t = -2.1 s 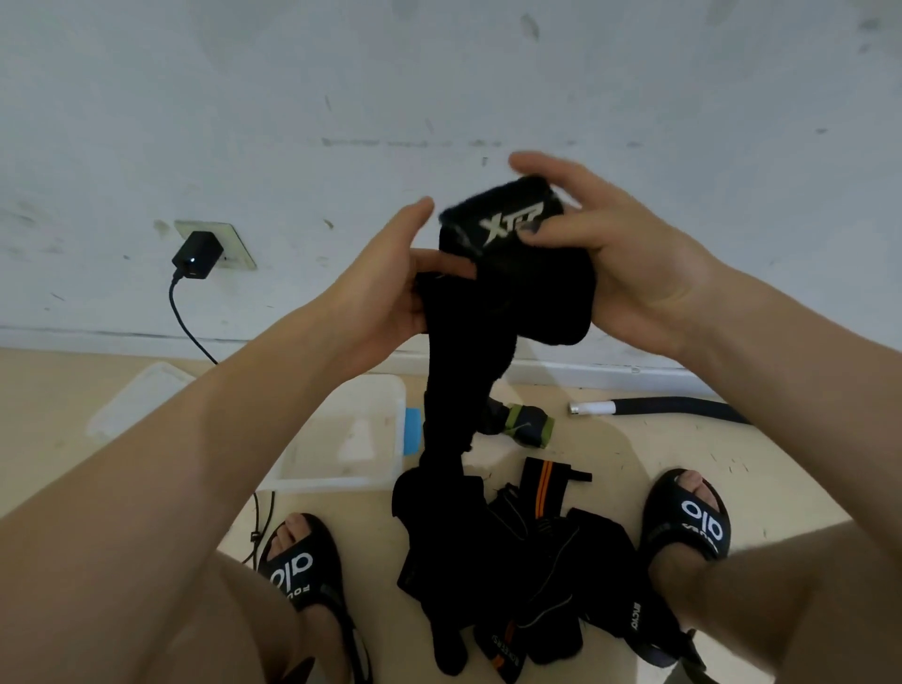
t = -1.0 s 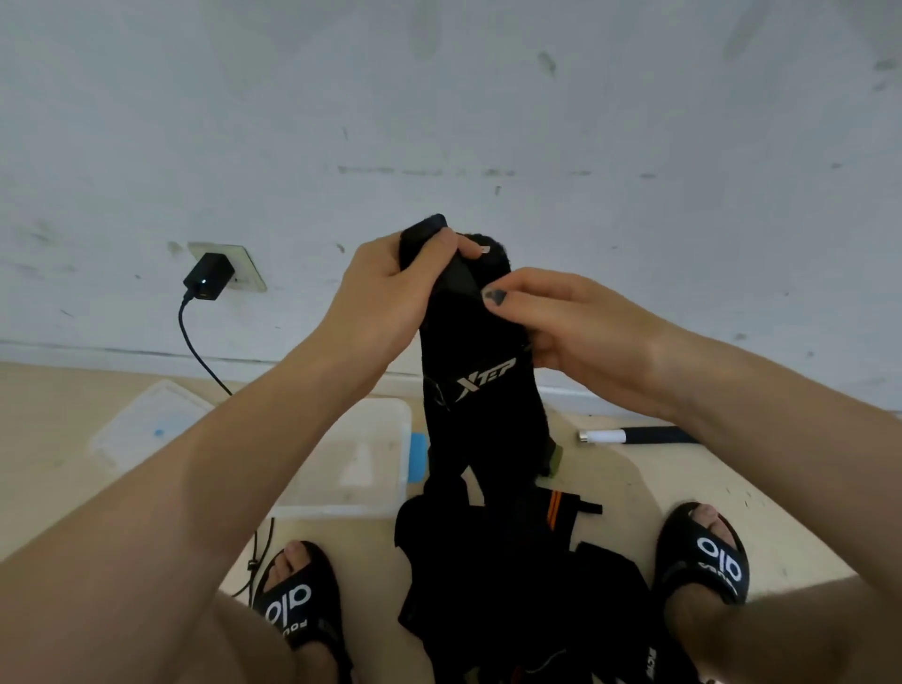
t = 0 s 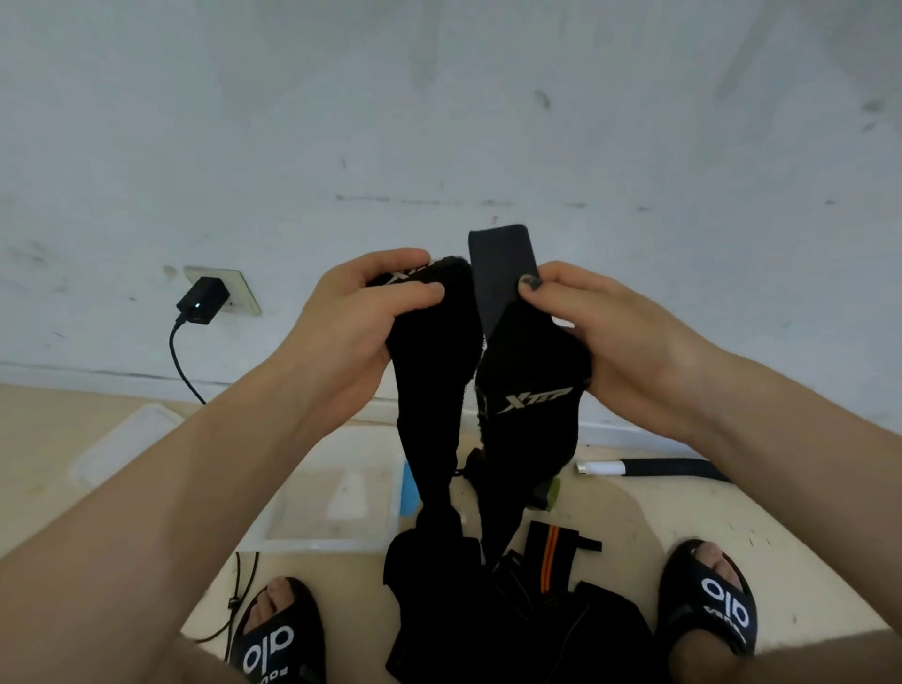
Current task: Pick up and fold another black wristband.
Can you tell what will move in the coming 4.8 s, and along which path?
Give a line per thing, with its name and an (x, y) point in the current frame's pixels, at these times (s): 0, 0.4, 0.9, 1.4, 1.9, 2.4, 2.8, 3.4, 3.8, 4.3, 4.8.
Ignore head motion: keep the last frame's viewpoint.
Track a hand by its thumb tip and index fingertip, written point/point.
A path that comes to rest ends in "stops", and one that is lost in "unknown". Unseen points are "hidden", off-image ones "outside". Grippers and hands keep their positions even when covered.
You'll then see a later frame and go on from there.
black XTEP wristband pair: (507, 369) (488, 371) (492, 368) (494, 370) (494, 377) (494, 380) (493, 379) (485, 376) (464, 375) (453, 376) (483, 373)
left hand: (434, 292)/(430, 261) (430, 292)/(424, 246) (429, 283)/(443, 272) (435, 287)/(472, 273) (446, 272)/(474, 268) (450, 276)/(477, 266) (451, 279)/(474, 260) (438, 270)/(452, 242) (410, 254)/(429, 246) (376, 215)/(386, 241) (439, 258)/(444, 251)
right hand: (517, 287)/(512, 308) (498, 307)/(481, 322) (519, 290)/(495, 301) (492, 305)/(482, 331) (491, 306)/(474, 329) (491, 310)/(479, 332) (487, 311)/(476, 336) (478, 304)/(480, 338) (449, 303)/(477, 323) (428, 321)/(438, 328) (487, 260)/(477, 300)

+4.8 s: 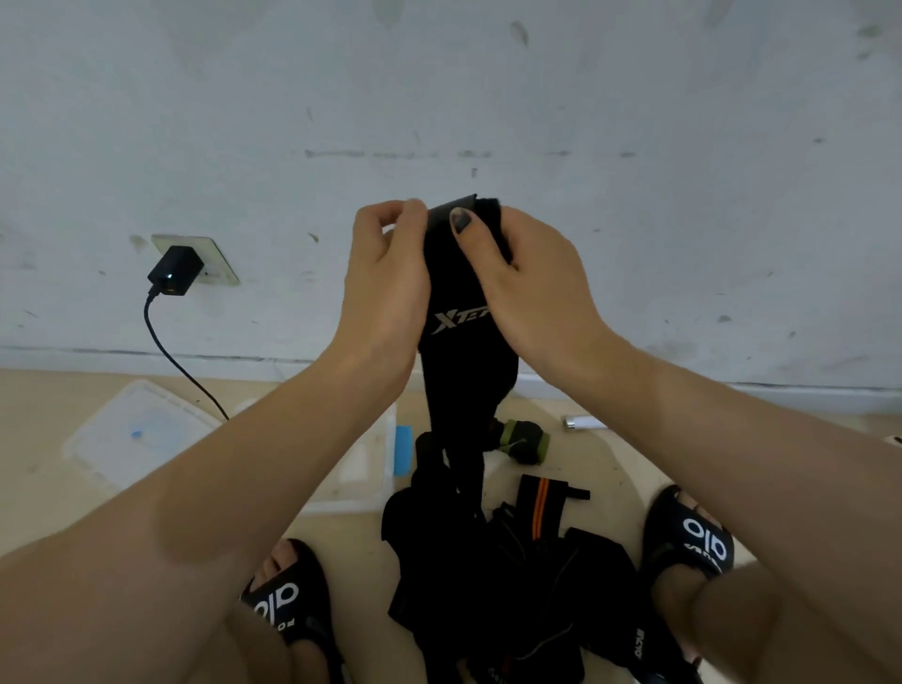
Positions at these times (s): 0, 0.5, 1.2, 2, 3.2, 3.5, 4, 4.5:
black XTEP wristband pair: (465, 331) (473, 327) (470, 327) (450, 339) (469, 350) (457, 344) (455, 333) (450, 326)
left hand: (414, 212)/(419, 205) (442, 208)/(431, 170) (437, 243)/(426, 174) (418, 251)/(395, 182) (446, 319)/(448, 271) (433, 281)/(442, 285) (420, 251)/(424, 278) (415, 256)/(451, 251)
right hand: (463, 213)/(455, 256) (489, 189)/(473, 217) (473, 220)/(454, 247) (464, 269)/(461, 283) (486, 279)/(489, 251) (496, 293)/(494, 244) (478, 265)/(485, 261) (480, 238)/(497, 230)

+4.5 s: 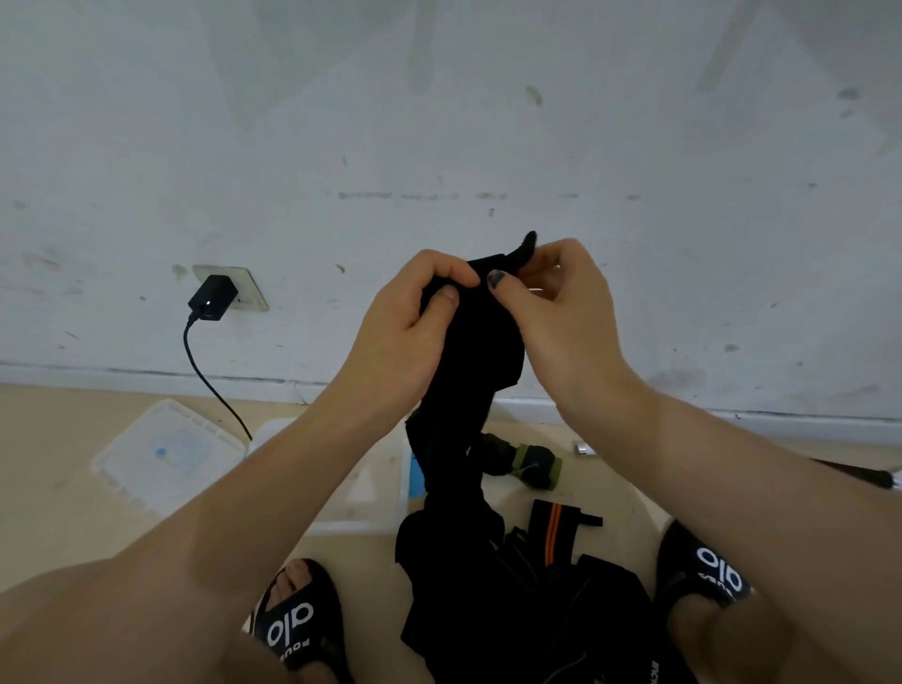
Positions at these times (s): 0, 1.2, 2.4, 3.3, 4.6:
black XTEP wristband pair: (472, 353) (477, 369) (486, 365) (496, 365) (502, 356)
left hand: (441, 290)/(474, 286) (472, 272)/(478, 260) (480, 285)/(498, 271) (472, 282)/(482, 277) (486, 282)/(490, 267)
right hand: (500, 275)/(515, 267) (504, 288)/(487, 271) (509, 267)/(488, 297) (513, 295)/(500, 275) (510, 278)/(492, 267)

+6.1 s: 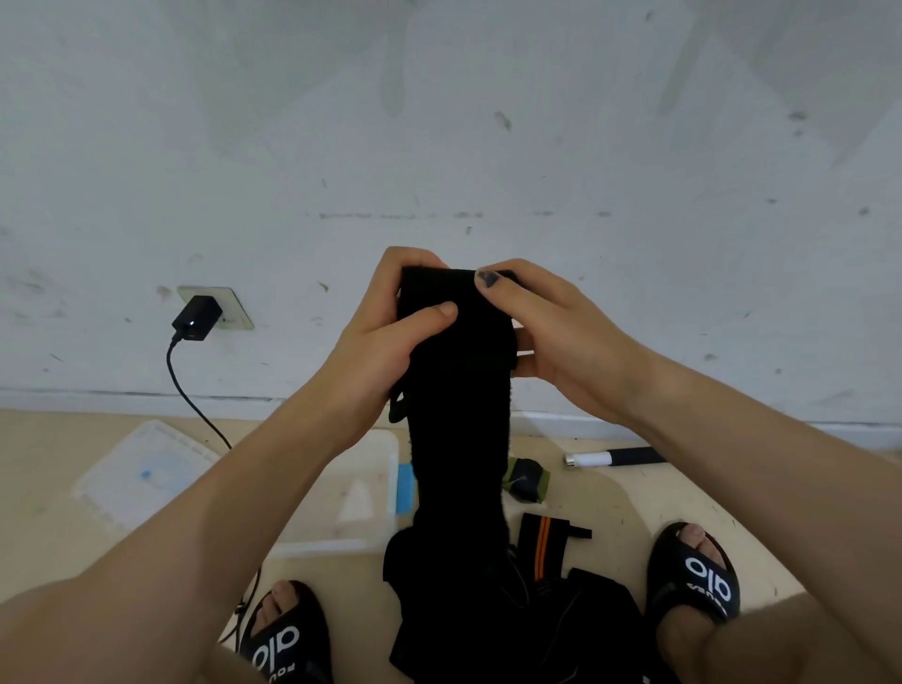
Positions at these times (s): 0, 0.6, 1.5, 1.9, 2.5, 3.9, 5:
black XTEP wristband pair: (459, 367) (459, 368) (460, 373) (446, 374) (451, 367) (451, 370) (442, 373)
left hand: (447, 304)/(450, 279) (471, 293)/(445, 272) (428, 280)/(423, 275) (417, 265)/(429, 291) (432, 283)/(431, 272) (424, 311)/(428, 277) (436, 298)/(438, 283)
right hand: (482, 280)/(465, 299) (479, 293)/(467, 285) (474, 288)/(456, 291) (467, 311)/(459, 283) (469, 298)/(455, 287) (460, 298)/(443, 300) (465, 259)/(424, 314)

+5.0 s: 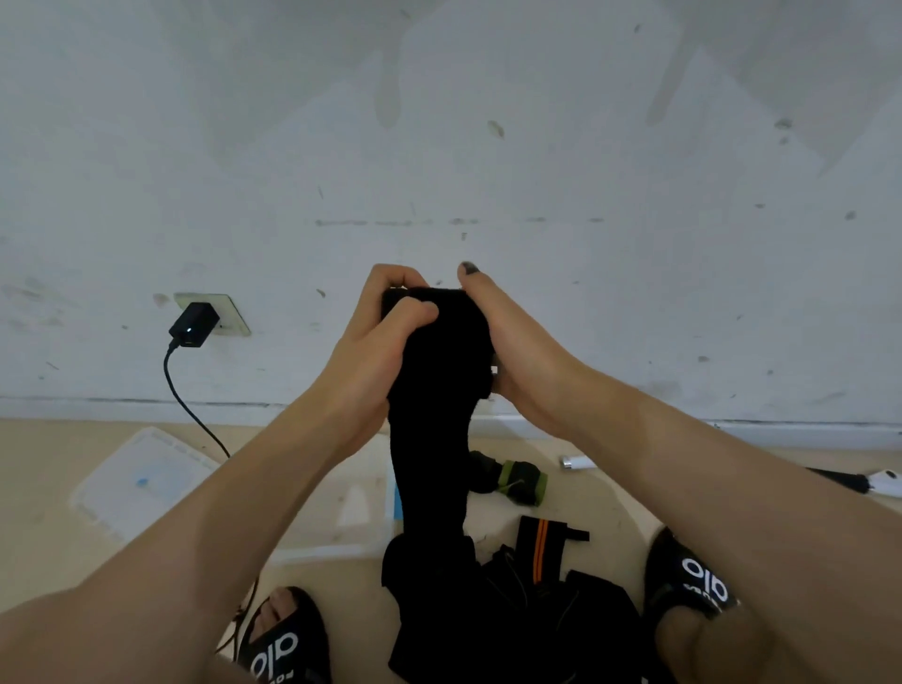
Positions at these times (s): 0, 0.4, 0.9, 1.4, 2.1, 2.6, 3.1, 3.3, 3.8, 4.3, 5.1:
black XTEP wristband pair: (438, 378) (433, 381) (418, 386) (423, 385) (423, 387) (419, 383) (428, 379) (427, 377) (431, 372) (409, 354) (416, 336)
left hand: (432, 305)/(434, 289) (408, 278)/(417, 285) (418, 309)/(418, 291) (398, 290)/(413, 295) (396, 288)/(406, 293) (411, 303)/(404, 285) (396, 283)/(426, 296) (399, 299)/(417, 299) (388, 281)/(427, 302) (371, 276)/(375, 272) (408, 329)/(412, 304)
right hand: (461, 265)/(420, 320) (435, 284)/(425, 308) (430, 282)/(412, 322) (426, 302)/(415, 294) (417, 295)/(419, 301) (421, 286)/(413, 301) (421, 299)/(427, 297) (423, 301)/(424, 299) (430, 312)/(424, 298) (405, 397)/(411, 362) (469, 331)/(451, 331)

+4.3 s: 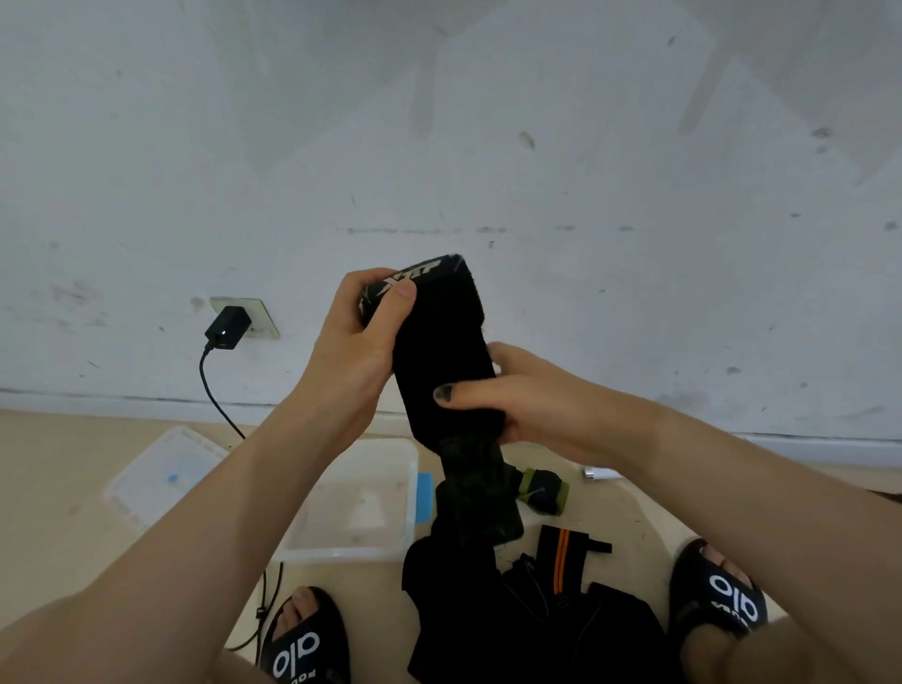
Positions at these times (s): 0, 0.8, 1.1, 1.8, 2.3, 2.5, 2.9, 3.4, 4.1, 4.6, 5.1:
black XTEP wristband pair: (440, 360) (448, 342) (466, 353) (496, 373) (507, 380) (503, 389) (504, 385) (506, 407) (516, 435) (545, 480) (592, 491)
left hand: (405, 283)/(408, 280) (438, 335)/(443, 311) (448, 345)/(461, 322) (455, 332)/(486, 369) (485, 329)/(514, 362) (511, 360)/(500, 367) (514, 366)/(496, 319) (526, 399)/(507, 360) (529, 407)/(508, 397) (550, 453)/(529, 445) (503, 585)/(512, 547)
right hand: (436, 401)/(441, 368) (501, 338)/(484, 338) (517, 325)/(497, 324) (514, 282)/(547, 325) (507, 299)/(537, 337) (503, 317)/(516, 350) (507, 345)/(496, 351) (515, 379)/(495, 387) (520, 408)/(509, 425) (551, 514)/(559, 477) (598, 515)/(604, 479)

